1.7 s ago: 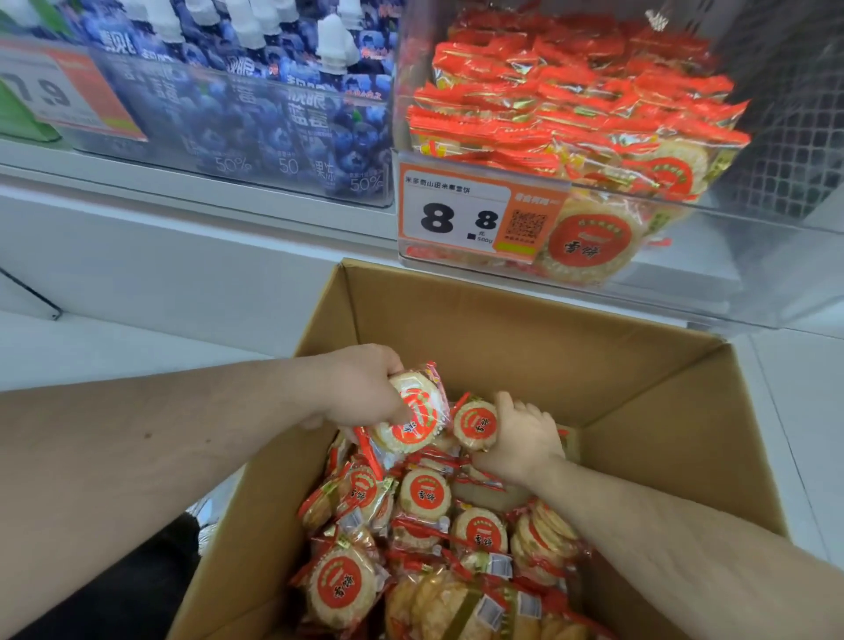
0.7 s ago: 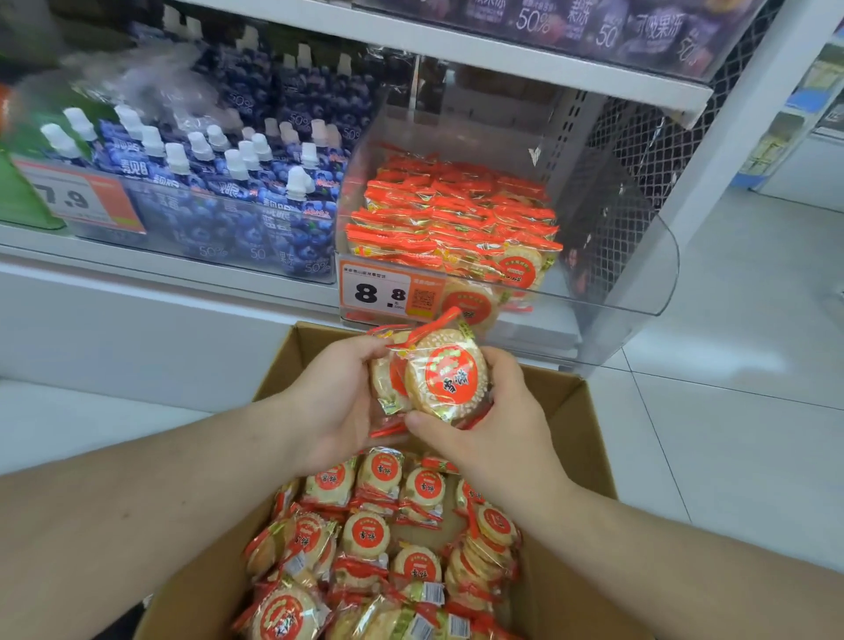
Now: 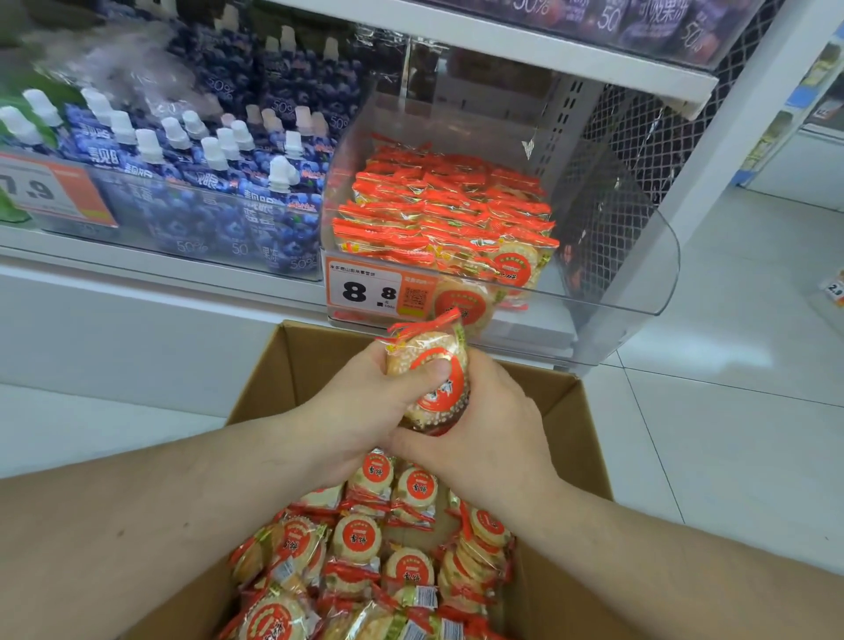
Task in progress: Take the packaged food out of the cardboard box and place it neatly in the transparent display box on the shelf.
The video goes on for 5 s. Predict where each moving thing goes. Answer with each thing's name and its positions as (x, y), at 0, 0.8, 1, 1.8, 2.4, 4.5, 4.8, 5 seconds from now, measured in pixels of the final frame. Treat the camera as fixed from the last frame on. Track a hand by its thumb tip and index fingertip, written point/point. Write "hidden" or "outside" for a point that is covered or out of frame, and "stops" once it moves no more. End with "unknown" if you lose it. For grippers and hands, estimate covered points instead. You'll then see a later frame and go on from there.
red-trimmed rice cracker packet: (406, 363) (456, 350) (474, 334) hidden hidden hidden hidden hidden
red-trimmed rice cracker packet: (433, 379) (468, 346) (486, 326) (517, 300) (518, 300) (517, 290) stops
red-trimmed rice cracker packet: hidden hidden hidden hidden hidden (354, 451) (352, 444) (346, 429)
red-trimmed rice cracker packet: hidden hidden hidden hidden hidden hidden outside (404, 580)
left hand: (453, 365)/(441, 352) (506, 318)/(482, 295) (511, 315)/(487, 290) (425, 353)/(444, 251) (423, 349)/(446, 248) (352, 472)/(374, 448) (352, 457)/(373, 443) (342, 449)/(361, 431)
right hand: (373, 434)/(425, 360) (473, 353)/(481, 289) (490, 347)/(490, 292) (516, 291)/(543, 230) (504, 297)/(534, 221) unknown

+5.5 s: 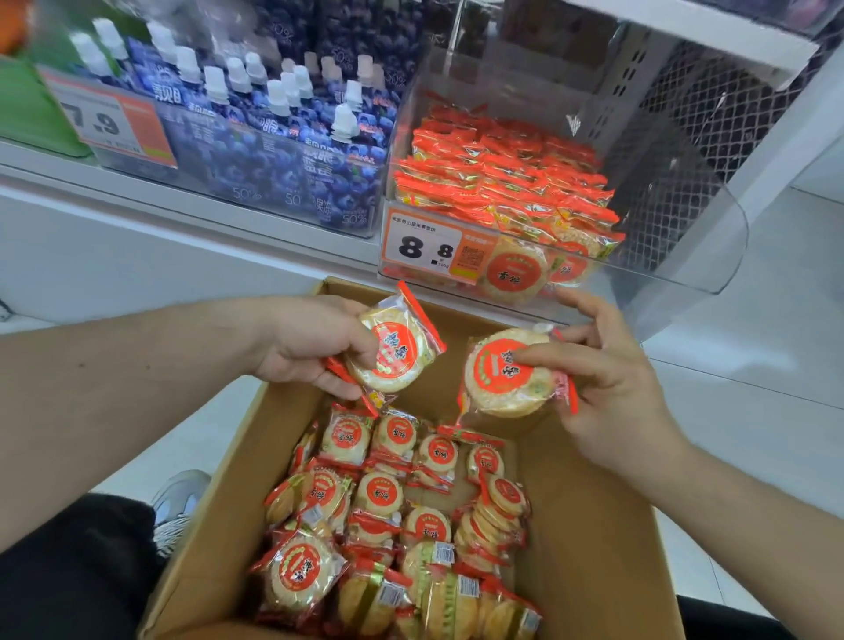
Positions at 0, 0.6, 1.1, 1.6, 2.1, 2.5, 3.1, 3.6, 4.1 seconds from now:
red-trimmed rice cracker packet: (393, 348) (426, 361) (437, 380) (485, 339) (533, 291) (683, 173) (586, 263) (574, 264) hidden
red-trimmed rice cracker packet: (508, 371) (498, 324) (453, 343) (495, 326) (520, 314) (682, 202) (583, 286) (570, 288) (579, 290)
left hand: (376, 368)/(395, 351) (450, 303)/(461, 324) (460, 348)/(466, 320) (502, 279)/(473, 288) (517, 339)/(529, 272) (476, 318)/(500, 216) (473, 307)/(509, 203) stops
right hand: (538, 378)/(511, 354) (535, 349)/(536, 305) (509, 388)/(475, 328) (501, 325)/(489, 298) (529, 325)/(556, 214) (672, 216)/(674, 164) (598, 261)/(597, 249) (576, 238)/(599, 272) (606, 172)/(580, 232)

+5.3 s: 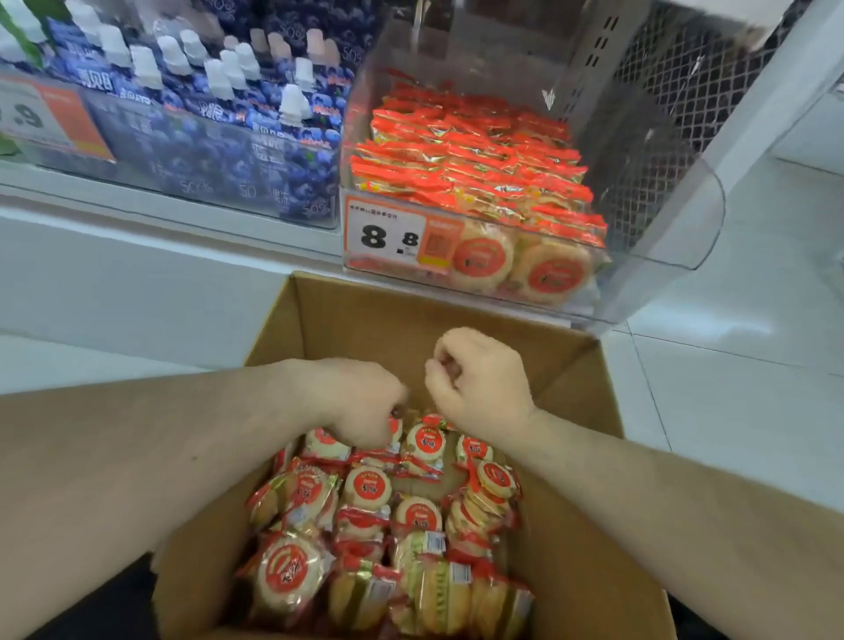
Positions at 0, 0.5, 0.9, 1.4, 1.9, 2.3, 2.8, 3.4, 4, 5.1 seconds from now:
red-trimmed rice cracker packet: (443, 594) (443, 594) (446, 616) (395, 448) (372, 431) (352, 406) (391, 367) (410, 358) (440, 347) (605, 207)
red-trimmed rice cracker packet: hidden hidden hidden (424, 621) (418, 611) (421, 460) (480, 361) (458, 335) (454, 355) (569, 266)

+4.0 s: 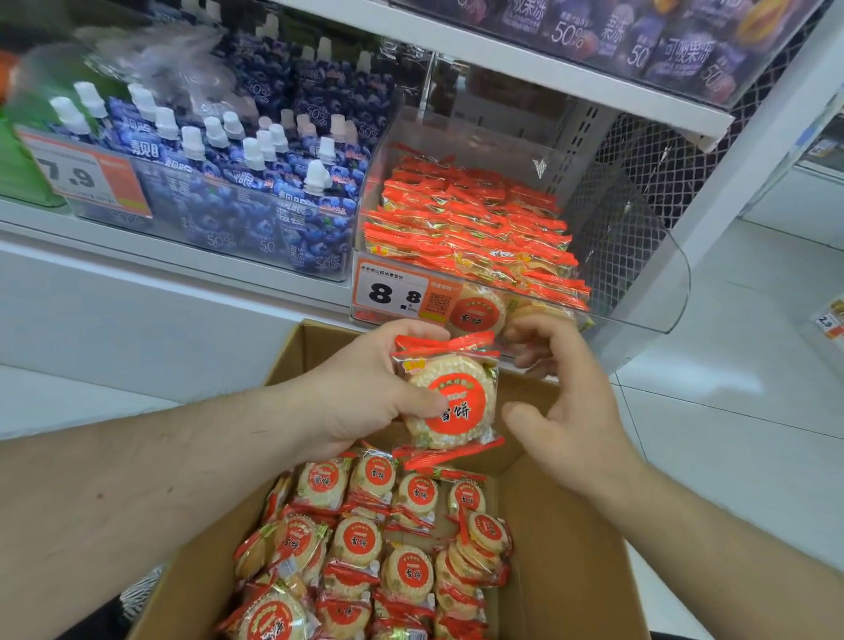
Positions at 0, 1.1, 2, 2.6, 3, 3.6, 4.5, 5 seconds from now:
red-trimmed rice cracker packet: (442, 396) (582, 284) hidden hidden hidden hidden hidden hidden
red-trimmed rice cracker packet: (452, 402) (552, 328) (561, 229) (564, 195) (558, 209) (572, 219) (569, 227) (569, 227)
red-trimmed rice cracker packet: (487, 532) (487, 532) (487, 532) (487, 532) (487, 532) (487, 532) (487, 532) (470, 543)
left hand: (446, 412)/(454, 340) (526, 342)/(564, 278) unknown
right hand: (502, 399)/(497, 326) (522, 341)/(537, 303) unknown

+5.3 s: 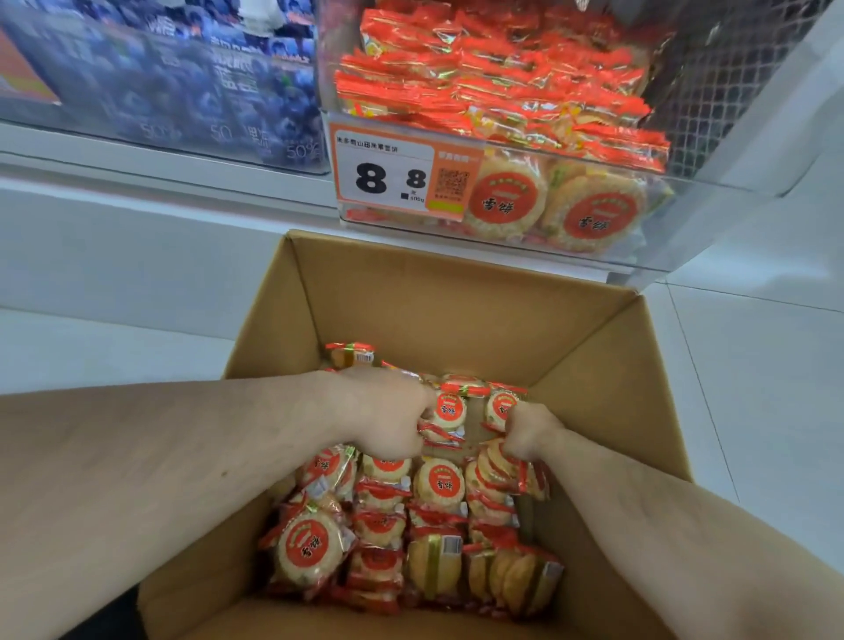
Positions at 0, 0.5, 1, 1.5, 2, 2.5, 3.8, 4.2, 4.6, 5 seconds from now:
red-trimmed rice cracker packet: (514, 459) (408, 373) (395, 397) (390, 371) (440, 364) (423, 308) (482, 344) (517, 293) outside hidden
red-trimmed rice cracker packet: hidden (508, 467) (499, 462) (482, 393) (513, 334) (473, 262) (500, 329) (504, 332) (728, 93) outside
right hand: (508, 442)/(514, 446) (429, 363)/(419, 376) (480, 451)/(493, 432) (464, 347)/(469, 395) (534, 259)/(448, 365) (502, 269)/(485, 316) (537, 232)/(519, 205) (478, 371)/(476, 245) (668, 157)/(724, 75) (747, 17)/outside

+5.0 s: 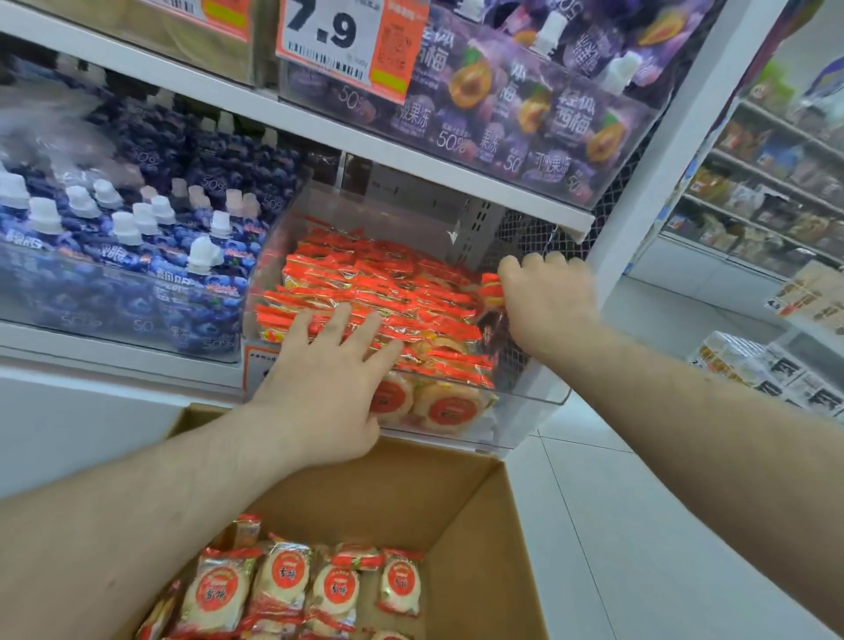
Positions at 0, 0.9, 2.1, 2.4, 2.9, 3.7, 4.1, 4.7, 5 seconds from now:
red-trimmed rice cracker packet: outside outside outside outside outside (235, 590) (230, 588) (245, 554) (287, 538)
red-trimmed rice cracker packet: outside outside outside outside outside outside outside (337, 553) (358, 527)
left hand: (386, 403)/(407, 322) (383, 398)/(409, 319) (350, 455)/(379, 390) (294, 531)/(317, 483) (296, 594)/(319, 550) (234, 603)/(235, 536) (237, 583)/(240, 546) (278, 507)/(275, 484) (305, 477)/(337, 469)
right hand: (522, 298)/(517, 274) (472, 328)/(484, 297) (400, 315)/(395, 321) (330, 473)/(329, 475) (334, 634)/(379, 633) (291, 568)/(304, 594) outside (298, 627)/(339, 490) (317, 610)/(362, 443)

